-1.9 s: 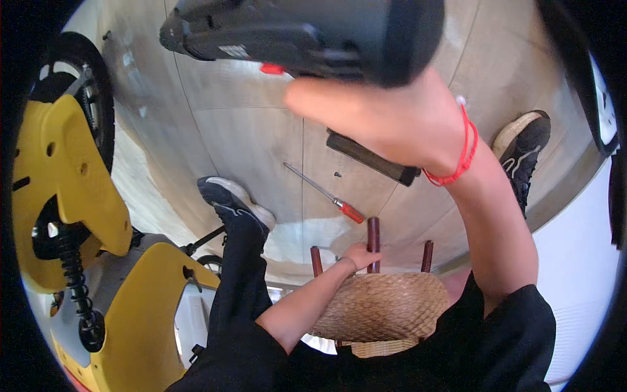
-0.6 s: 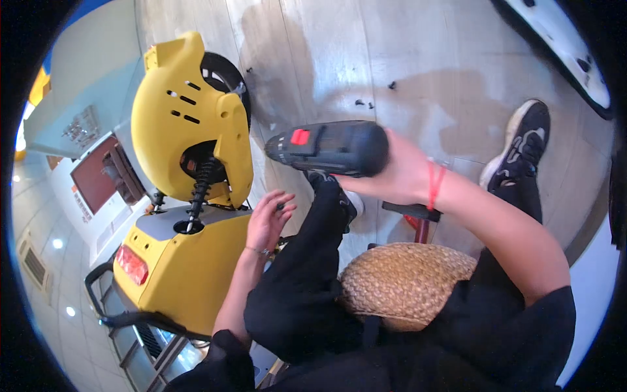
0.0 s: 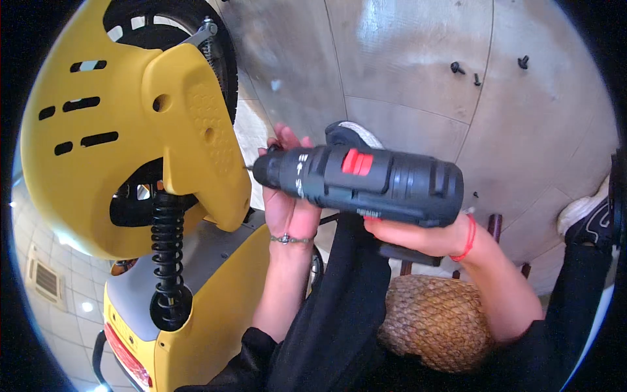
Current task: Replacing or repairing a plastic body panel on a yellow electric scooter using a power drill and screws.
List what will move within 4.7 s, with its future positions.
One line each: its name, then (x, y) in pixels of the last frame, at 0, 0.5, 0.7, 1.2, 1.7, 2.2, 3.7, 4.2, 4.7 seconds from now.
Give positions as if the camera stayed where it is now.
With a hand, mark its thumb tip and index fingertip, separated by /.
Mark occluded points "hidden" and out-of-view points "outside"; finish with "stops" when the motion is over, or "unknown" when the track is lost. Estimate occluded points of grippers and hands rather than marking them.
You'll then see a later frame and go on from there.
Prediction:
black cordless drill: (367, 186) (380, 203) (384, 206) (390, 210) (376, 181) (355, 160) (347, 145) (353, 135) (351, 139)
black wide-head screw: (273, 149) (257, 152) (262, 149) (261, 150) (238, 140) (218, 132) (212, 132) (214, 132) (209, 135)
left hand: (259, 155)/(269, 135) (239, 160)/(247, 130) (245, 154)/(255, 129) (242, 154)/(258, 142) (224, 148)/(239, 123) (213, 143)/(218, 116) (211, 144)/(223, 113) (210, 143)/(218, 114) (208, 147)/(215, 117)
right hand: (374, 235)/(368, 208) (384, 245)/(379, 225) (394, 241)/(390, 215) (398, 237)/(393, 207) (374, 228)/(371, 211) (354, 203)/(354, 203) (347, 188)/(325, 173) (357, 172)/(356, 177) (355, 182)/(349, 180)

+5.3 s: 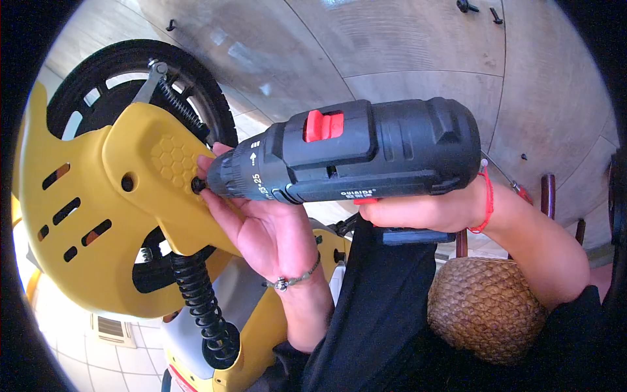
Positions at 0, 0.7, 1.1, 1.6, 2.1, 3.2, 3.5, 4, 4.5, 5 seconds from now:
black cordless drill: (355, 159) (347, 156) (349, 153) (360, 150) (356, 167) (359, 169) (366, 169) (356, 171) (344, 168) (345, 167)
black wide-head screw: (198, 183) (197, 187) (197, 186) (206, 180) (204, 182) (212, 179) (213, 178) (203, 182) stops
left hand: (201, 195)/(195, 164) (312, 191)/(321, 171) (349, 187)/(355, 178) (351, 183)/(355, 175) (334, 190)/(339, 177) (245, 251)/(263, 191) (244, 250)/(262, 189) (241, 255)/(260, 188) (240, 255)/(261, 188) unknown
right hand: (368, 218)/(352, 195) (366, 214)/(355, 206) (367, 216)/(352, 202) (383, 193)/(368, 172) (376, 213)/(355, 187) (379, 215)/(359, 197) (385, 202)/(374, 195) (362, 233)/(345, 220) (355, 226)/(342, 217) (351, 225)/(339, 217)

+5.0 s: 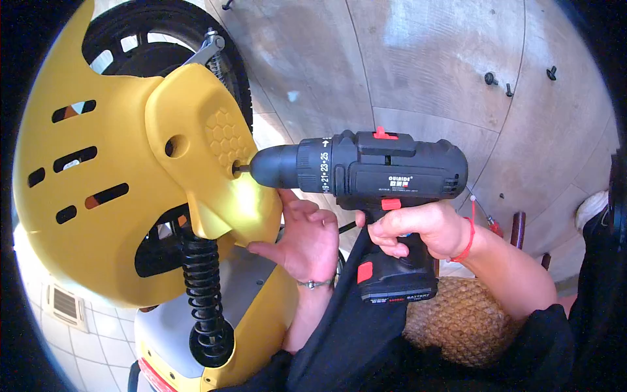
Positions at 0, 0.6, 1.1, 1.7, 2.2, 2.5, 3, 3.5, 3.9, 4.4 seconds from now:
black cordless drill: (377, 181) (405, 158) hidden (446, 218) (424, 231) (414, 241) (403, 241) (389, 247) (383, 255) (381, 250)
black wide-head screw: (490, 78) (490, 78) (490, 78) (326, 200) (318, 208) (311, 210) (301, 218) (287, 216) (284, 219) (284, 220)
right hand: (378, 229)/(363, 223) (409, 199)/(394, 199) unknown

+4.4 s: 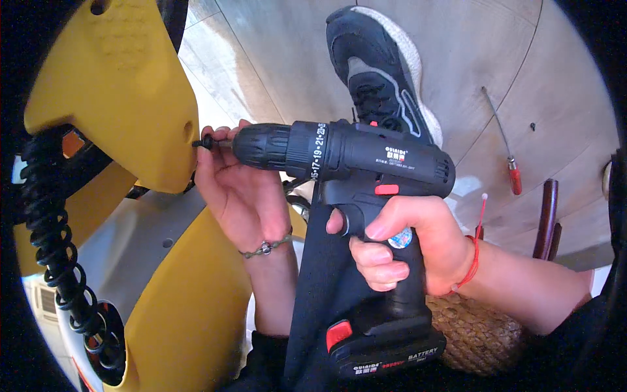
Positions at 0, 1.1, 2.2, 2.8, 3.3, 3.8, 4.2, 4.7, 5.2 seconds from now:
black cordless drill: (370, 188) (366, 178) (370, 173) (371, 176) (365, 180) (370, 172) (367, 175) (363, 175) (373, 174)
black wide-head screw: (205, 142) (187, 135) (191, 134) (193, 135) (181, 146) (195, 140) (199, 139) (191, 146) (207, 138)
left hand: (194, 155)/(204, 132) (181, 156)/(195, 115) (190, 142)/(204, 109) (195, 153)/(204, 112) (185, 159)/(200, 116) (229, 162)/(246, 131) (233, 160)/(253, 131) (277, 159)/(284, 136) unknown
right hand: (375, 229)/(338, 231) (371, 216)/(341, 225) (373, 220)/(354, 235) (370, 230)/(380, 259) (366, 219)/(367, 244) (377, 210)/(376, 235) (371, 217)/(367, 235) (369, 221)/(352, 230) (378, 220)/(361, 229)

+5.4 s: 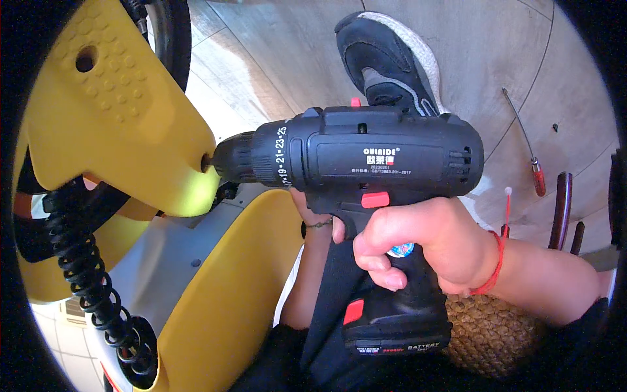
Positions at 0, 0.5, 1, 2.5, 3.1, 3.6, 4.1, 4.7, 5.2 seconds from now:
black cordless drill: (364, 190) (364, 182) (399, 167) hidden hidden hidden (590, 191) (534, 184) (574, 173)
small black screw: (555, 127) (555, 127) (555, 127) (555, 127) (487, 93) (320, 68) (298, 180) (280, 206) (285, 190)
right hand: (367, 240)/(355, 244) (371, 224)/(363, 242) (409, 212)/(373, 206) unknown

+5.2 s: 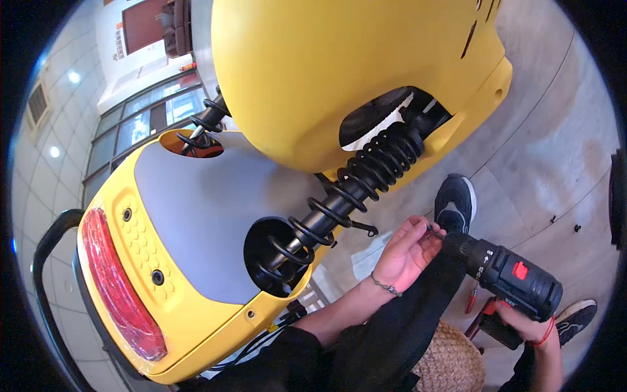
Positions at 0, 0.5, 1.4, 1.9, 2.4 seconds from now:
black cordless drill: (507, 279) (511, 285) (498, 313) (507, 289) (486, 315)
small black screw: (430, 228) (425, 224) (417, 226) (342, 263) (294, 293)
left hand: (417, 225)/(424, 223) (408, 220)/(418, 217) (396, 221)/(409, 219) (334, 274)/(352, 247) (301, 302)/(309, 278)
right hand: (499, 314)/(498, 297) (497, 324)/(502, 302) (500, 324)/(505, 289) (524, 298)/(511, 286) (546, 300)/(533, 277)

